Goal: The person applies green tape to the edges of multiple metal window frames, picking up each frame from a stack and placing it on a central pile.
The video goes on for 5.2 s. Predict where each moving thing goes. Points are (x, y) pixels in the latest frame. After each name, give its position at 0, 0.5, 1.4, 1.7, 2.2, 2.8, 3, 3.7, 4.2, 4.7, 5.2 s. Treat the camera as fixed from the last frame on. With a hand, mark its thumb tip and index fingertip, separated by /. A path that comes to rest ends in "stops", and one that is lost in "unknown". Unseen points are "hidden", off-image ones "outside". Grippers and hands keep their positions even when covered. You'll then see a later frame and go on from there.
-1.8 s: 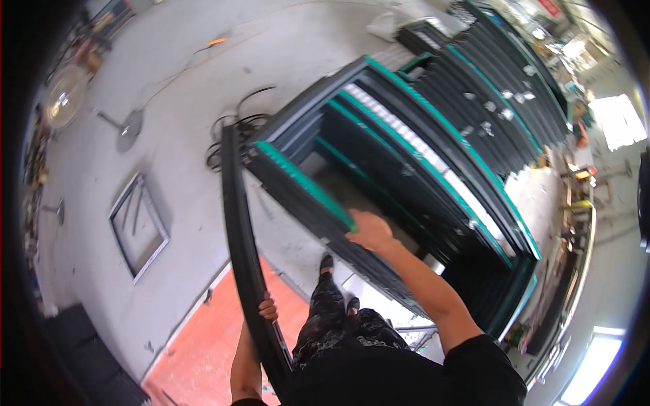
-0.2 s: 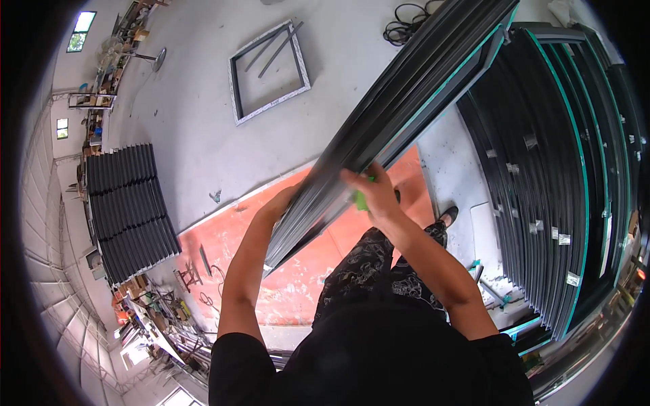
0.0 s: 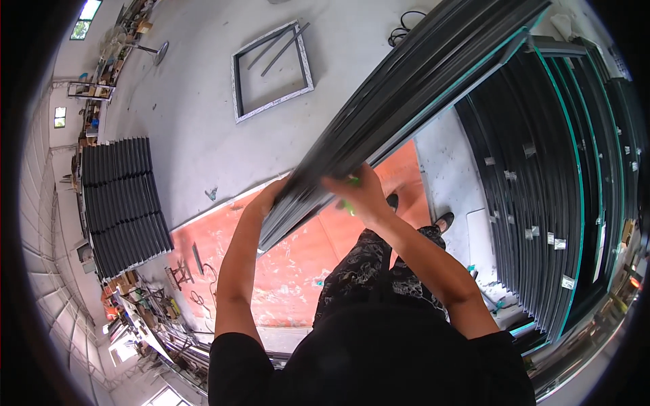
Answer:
large black window frame with teal film: (391, 120) (398, 101) (461, 124) (458, 127) (530, 198) (625, 295) hidden hidden (643, 190) (612, 175) (609, 177)
green tape roll: (351, 195) (349, 184) (364, 189) (392, 173) (442, 235) hidden hidden hidden hidden (627, 245) (614, 237)
left hand: (293, 177)/(302, 182) (274, 199)/(283, 186) (292, 205)/(311, 213) (304, 183)/(335, 170) (311, 170)/(330, 157) (615, 83)/(586, 39) unknown
right hand: (326, 179)/(333, 166) (324, 191)/(336, 167) (341, 185)/(358, 171) (376, 152)/(387, 146) (438, 206)/(441, 203) unknown

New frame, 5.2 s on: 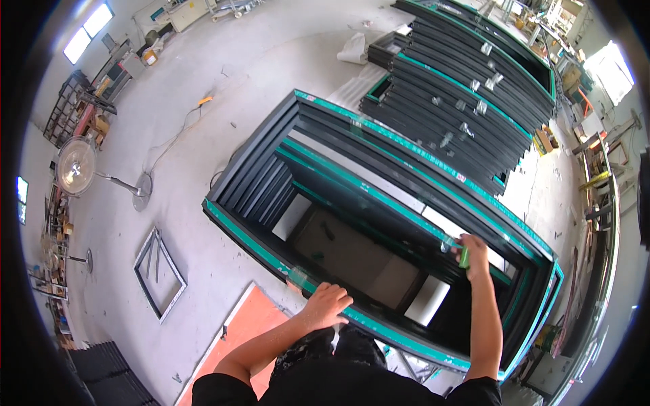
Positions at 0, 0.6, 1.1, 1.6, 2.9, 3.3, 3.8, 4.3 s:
large black window frame with teal film: (378, 228) (386, 243) (413, 251) (420, 259) (411, 246) (410, 253) (421, 270) (483, 285)
left hand: (345, 319)/(349, 304) (351, 314)/(348, 298) (352, 286)/(339, 284) (348, 289)/(343, 286) (348, 288)/(332, 287) (348, 285)/(332, 284) (340, 303)/(336, 290) (324, 376)/(319, 367)
right hand: (465, 236)/(461, 238) (415, 354)/(424, 340) (409, 349)/(419, 340) (410, 345)/(419, 339) (406, 351)/(421, 337) (366, 359)/(376, 354) (349, 394)/(355, 393) outside

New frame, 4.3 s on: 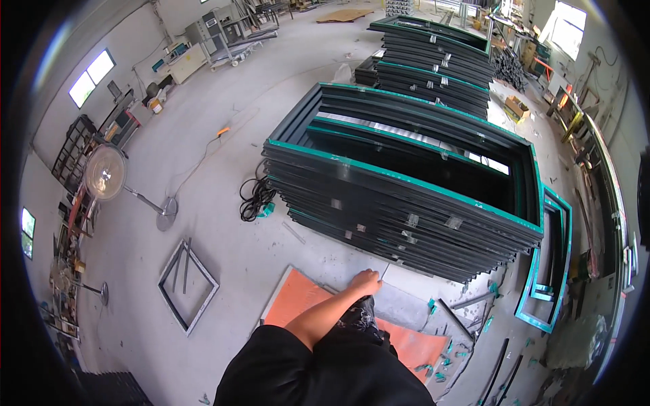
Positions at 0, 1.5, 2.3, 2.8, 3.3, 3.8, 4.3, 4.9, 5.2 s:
black window frame with wide teal film: (545, 259) (545, 259) (545, 259) (547, 251) (544, 256) (559, 239) (566, 257) (584, 260) (598, 238)
left hand: (382, 284)/(375, 279) (509, 278)/(505, 278) (543, 277)/(540, 272) (536, 274)/(532, 264) (537, 268)/(532, 261) (543, 264)/(536, 261) (562, 240)/(565, 248) (588, 265)/(592, 271) (605, 247)/(610, 254)
right hand: (408, 369)/(406, 372) (481, 355)/(479, 358) (556, 298)/(555, 297) (538, 268)/(538, 272) (529, 251)/(535, 252) (560, 262)/(561, 264) (576, 280)/(571, 282) (594, 313)/(587, 313) (614, 298)/(608, 295)

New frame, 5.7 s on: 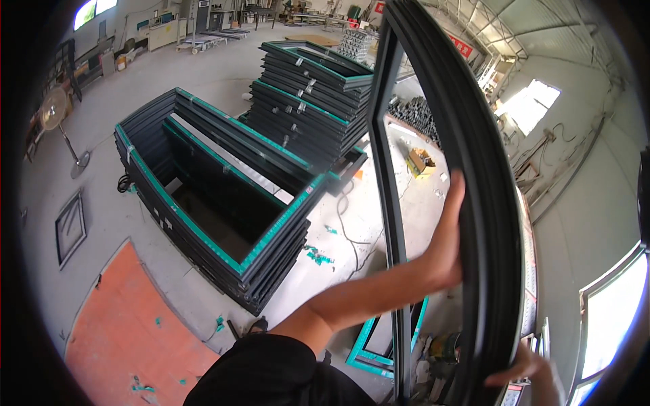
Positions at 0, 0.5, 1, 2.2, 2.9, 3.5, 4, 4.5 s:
black window frame with wide teal film: (447, 223) (361, 158) (333, 175) (254, 208) (252, 181) (248, 185) stops
green tape roll: hidden (438, 123) (472, 268) hidden hidden (160, 180) (146, 149) (146, 143)
left hand: (450, 173)/(502, 194) (271, 17)/(321, 15) (201, 57)/(233, 51) (150, 132)/(161, 132) (128, 164)/(135, 168) (153, 190)/(161, 173) (138, 149)/(146, 147) (142, 143)/(141, 139)
right hand: (482, 389)/(474, 342) (388, 117)/(388, 119) (420, 316)/(442, 282) (157, 323)/(181, 316) (172, 250)/(189, 238) (185, 164)/(175, 162) (149, 149)/(152, 150) (151, 142)/(152, 146)

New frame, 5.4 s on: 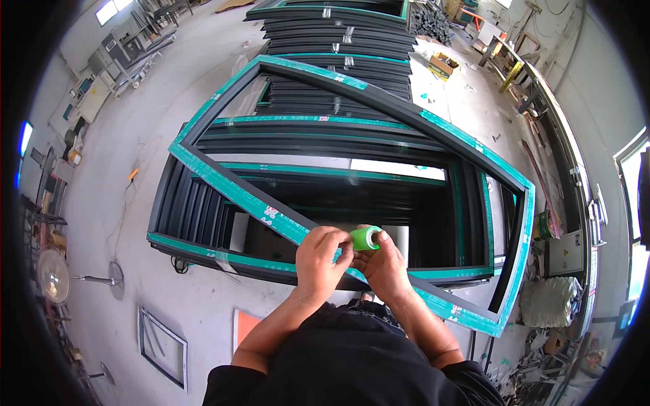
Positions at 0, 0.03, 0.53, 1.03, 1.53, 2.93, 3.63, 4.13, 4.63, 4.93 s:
green tape roll: (366, 239) (364, 238) (364, 238) (352, 267) (356, 218) hidden (315, 246) (311, 237) (341, 192) (322, 216)
left hand: (347, 244)/(345, 239) (344, 243)/(343, 237) (336, 261)/(334, 258) (328, 274)/(329, 273) (339, 253)/(340, 254) (313, 220)/(323, 211) (309, 232)/(312, 228) (298, 227)/(307, 228) (288, 238)/(296, 237) (314, 213)/(325, 212)
right hand: (384, 232)/(361, 230) (382, 232)/(359, 230) (381, 232)/(362, 226) (335, 282)/(343, 262) (343, 225)/(352, 215) (329, 213)/(337, 209) (315, 236)/(325, 200) (320, 254)/(300, 219) (341, 205)/(335, 183) (330, 214)/(328, 208)

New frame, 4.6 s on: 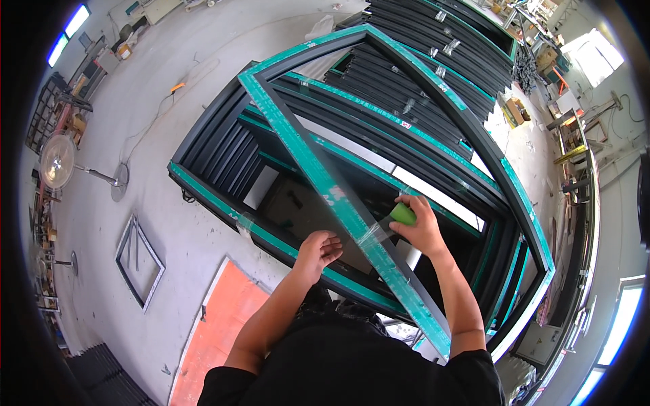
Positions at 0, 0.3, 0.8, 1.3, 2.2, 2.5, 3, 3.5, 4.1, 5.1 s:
black window frame with wide teal film: (401, 178) (401, 178) (401, 178) (401, 178) (401, 178) (401, 178) (401, 178) (401, 178) (417, 199) (452, 240)
green tape roll: (403, 214) (373, 228) (328, 246) (403, 214) (328, 247) (358, 242) (426, 226) (432, 254) (470, 338) outside
left hand: (327, 233)/(335, 235) (360, 216)/(371, 220) (334, 240)/(335, 238) (350, 252)/(356, 249) (329, 246)/(330, 239) (353, 260)/(355, 243) (415, 232)/(409, 232) (408, 236)/(401, 233) (374, 235)/(370, 230) (460, 321)/(443, 315)
right hand: (397, 227)/(402, 202) (375, 223)/(374, 215) (391, 219)/(392, 211) (394, 225)/(409, 204) (390, 214)/(389, 210) (353, 251)/(362, 231) (418, 223)/(426, 217) (413, 253)/(433, 237) (473, 331)/(475, 323) outside/(473, 405)

